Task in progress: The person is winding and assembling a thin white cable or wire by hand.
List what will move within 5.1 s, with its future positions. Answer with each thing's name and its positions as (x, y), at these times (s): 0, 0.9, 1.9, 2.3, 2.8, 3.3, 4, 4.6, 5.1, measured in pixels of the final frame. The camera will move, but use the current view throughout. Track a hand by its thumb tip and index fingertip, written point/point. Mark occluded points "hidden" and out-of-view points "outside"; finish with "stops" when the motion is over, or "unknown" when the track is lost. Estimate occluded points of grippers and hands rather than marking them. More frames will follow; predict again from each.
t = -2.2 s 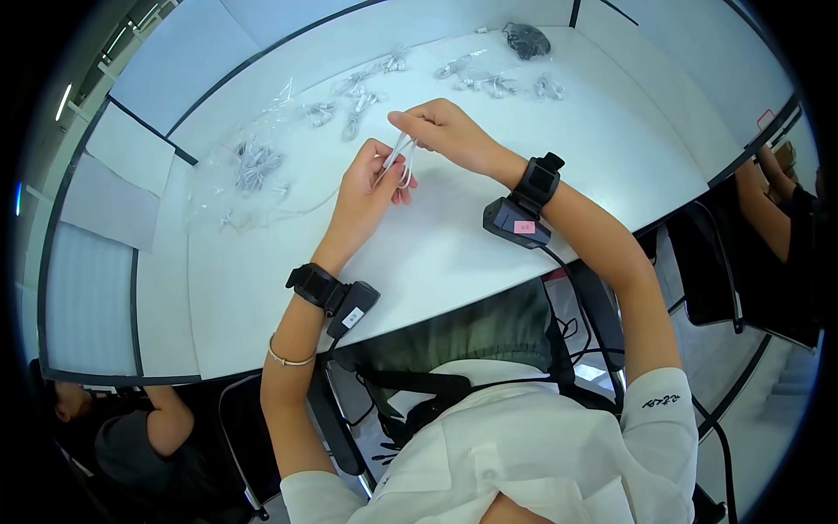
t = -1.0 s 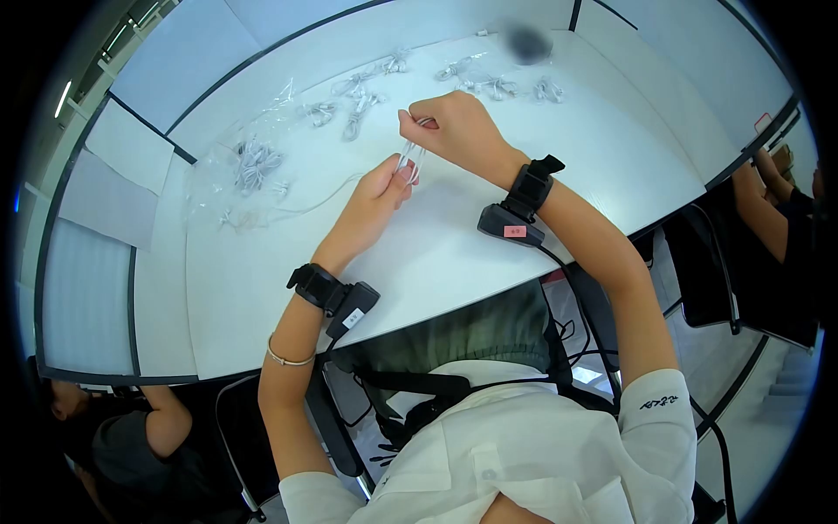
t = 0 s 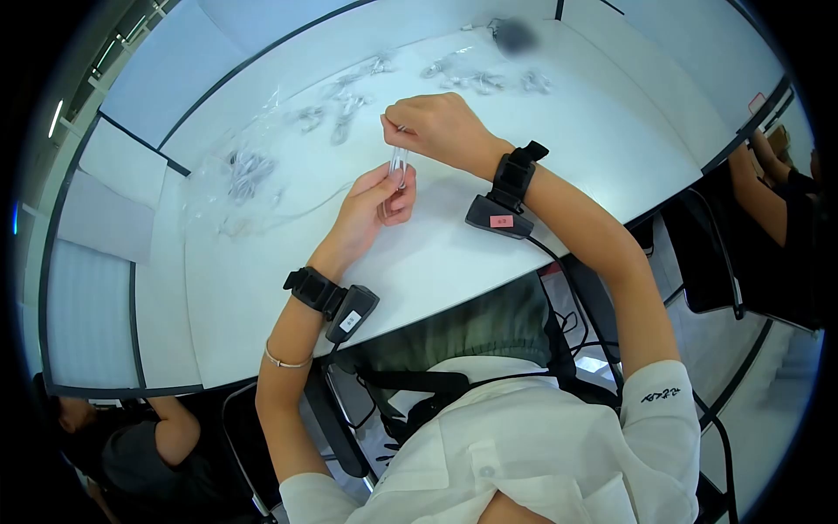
thin white cable: (398, 160) (403, 150) (378, 139) (384, 144) (386, 143) (338, 141) (336, 150) (362, 152) (370, 156)
left hand: (399, 168)/(408, 185) (397, 164)/(396, 190) (366, 156)/(365, 182) (375, 159)/(371, 186) (382, 159)/(379, 187) (332, 144)/(340, 165) (320, 147)/(332, 165) (356, 151)/(367, 175) (366, 155)/(378, 177)
right hand: (394, 124)/(407, 126) (393, 127)/(435, 137) (389, 139)/(387, 143) (386, 126)/(390, 131) (389, 115)/(402, 140) (374, 139)/(368, 146) (362, 181)/(368, 173) (383, 149)/(386, 146) (383, 147)/(388, 142)

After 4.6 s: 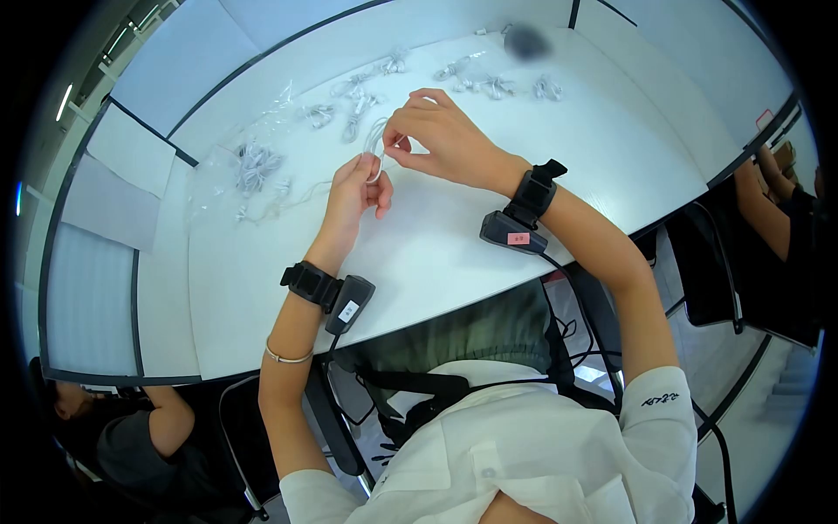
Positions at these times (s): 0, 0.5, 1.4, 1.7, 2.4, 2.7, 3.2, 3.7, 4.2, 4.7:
thin white cable: (375, 151) (382, 156) (380, 140) (378, 139) (369, 137) (373, 136) (388, 141) (376, 143) (388, 146) (395, 155)
left hand: (368, 150)/(378, 174) (378, 154)/(389, 177) (373, 148)/(373, 177) (368, 149)/(368, 178) (363, 147)/(364, 168) (363, 147)/(370, 168) (375, 152)/(384, 175) (367, 152)/(369, 176) (382, 155)/(385, 185) (392, 169)/(387, 194)
right hand: (396, 149)/(399, 147) (395, 147)/(401, 142) (398, 141)/(404, 122) (409, 135)/(413, 124) (405, 126)/(411, 137) (392, 131)/(393, 141) (401, 112)/(389, 110) (398, 126)/(403, 120) (404, 131)/(396, 117) (410, 137)/(399, 128)

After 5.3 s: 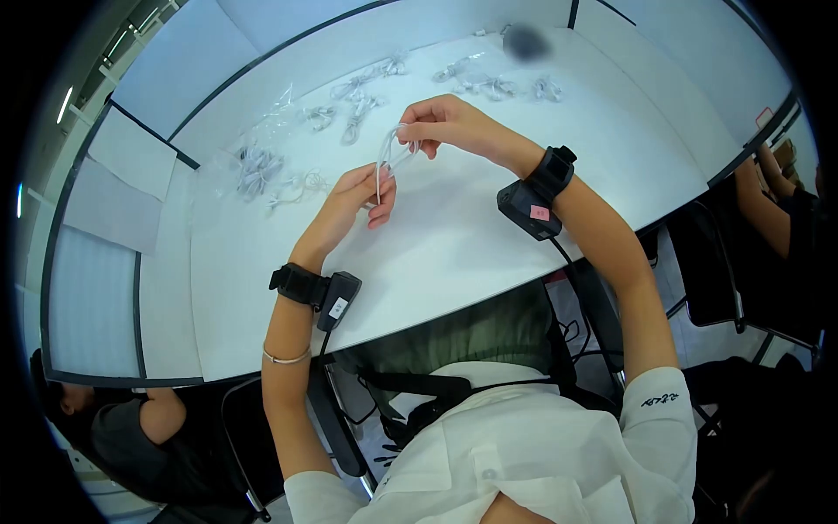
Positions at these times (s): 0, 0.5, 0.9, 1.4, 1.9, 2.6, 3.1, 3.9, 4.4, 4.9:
thin white cable: (390, 156) (386, 156) (389, 155) (390, 156) (389, 154) (387, 144) (389, 149) (388, 146) (379, 143) (382, 141)
left hand: (387, 166)/(380, 195) (382, 161)/(371, 191) (380, 171)/(372, 194) (379, 168)/(380, 197) (380, 163)/(384, 192) (371, 154)/(375, 184) (377, 159)/(384, 184) (380, 160)/(388, 184) (366, 150)/(377, 176) (369, 154)/(379, 178)
right hand: (401, 134)/(407, 146) (404, 135)/(404, 148) (405, 157)/(394, 146) (401, 150)/(395, 143) (408, 139)/(413, 152) (415, 127)/(384, 114) (402, 144)/(399, 135) (401, 129)/(394, 135) (404, 120)/(408, 138) (400, 134)/(394, 126)

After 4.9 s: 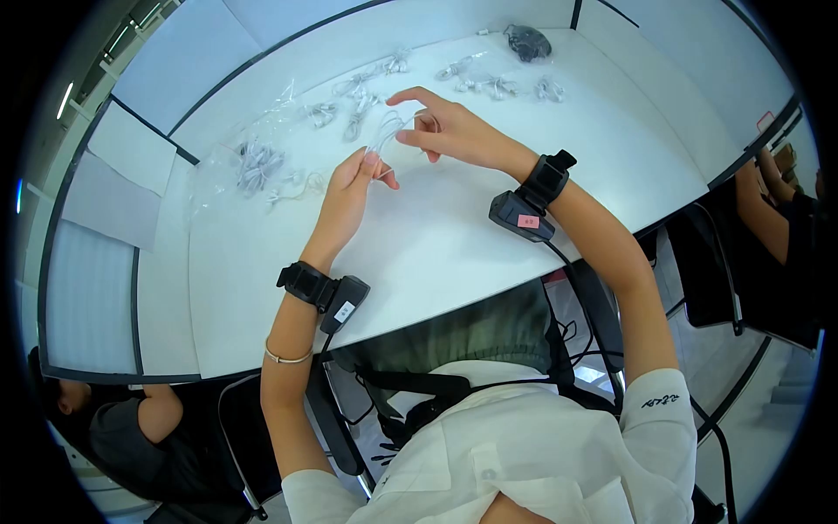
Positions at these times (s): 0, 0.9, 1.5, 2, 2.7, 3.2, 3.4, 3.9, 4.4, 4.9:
thin white cable: (385, 139) (388, 146) (399, 167) (408, 165) (404, 158) (403, 162) (403, 175) (399, 198) (399, 175) (404, 170)
left hand: (372, 151)/(381, 176) (375, 151)/(368, 181) (397, 166)/(395, 192) (400, 168)/(389, 195) (395, 163)/(390, 190) (399, 166)/(401, 193) (401, 173)/(412, 194) (412, 182)/(426, 195) (391, 156)/(414, 188) (395, 162)/(405, 192)
right hand: (403, 132)/(397, 124) (416, 148)/(410, 121) (397, 154)/(419, 160) (394, 143)/(453, 161) (399, 127)/(445, 151) (397, 134)/(440, 146) (398, 140)/(434, 149) (389, 165)/(409, 177) (391, 149)/(409, 158) (387, 140)/(439, 158)

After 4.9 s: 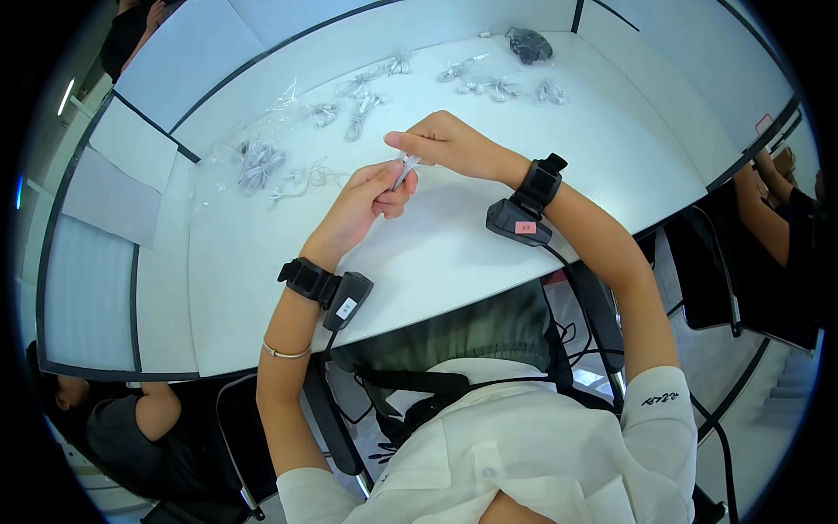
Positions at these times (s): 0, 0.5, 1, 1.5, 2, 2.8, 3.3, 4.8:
thin white cable: (406, 169) (410, 165) (377, 139) (372, 139) (385, 149) (385, 175) (389, 167) (394, 161)
left hand: (396, 161)/(407, 190) (406, 168)/(402, 201) (358, 141)/(363, 172) (359, 142)/(363, 170) (373, 147)/(386, 174) (391, 156)/(388, 186) (389, 156)/(388, 186) (383, 151)/(380, 191)
right hand: (390, 139)/(440, 157) (393, 143)/(443, 164) (408, 128)/(407, 131) (398, 138)/(391, 163) (389, 139)/(383, 149) (400, 168)/(401, 166) (398, 143)/(412, 147) (391, 135)/(399, 133)

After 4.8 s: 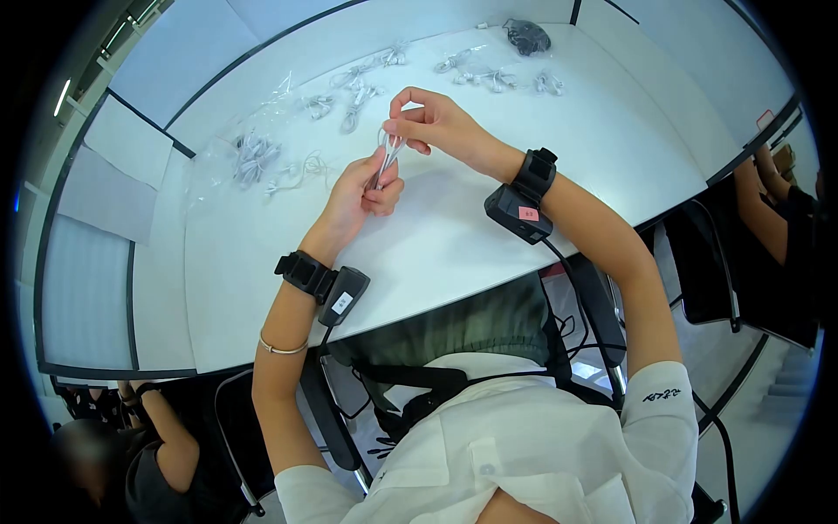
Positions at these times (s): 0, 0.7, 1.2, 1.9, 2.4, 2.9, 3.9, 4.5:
thin white cable: (389, 152) (394, 154) (390, 143) (382, 146) (392, 142) (371, 130) stops
left hand: (378, 142)/(375, 183) (386, 143)/(381, 185) (380, 138)/(370, 179) (372, 137)/(368, 176) (379, 140)/(371, 177) (355, 131)/(348, 170) (357, 140)/(345, 178) (350, 135)/(340, 172)
right hand: (386, 126)/(394, 124) (396, 127)/(396, 128) (401, 119)/(395, 122) (399, 133)/(389, 126) (392, 117)/(392, 116) (400, 107)/(388, 99) (392, 136)/(393, 130) (394, 130)/(378, 110)

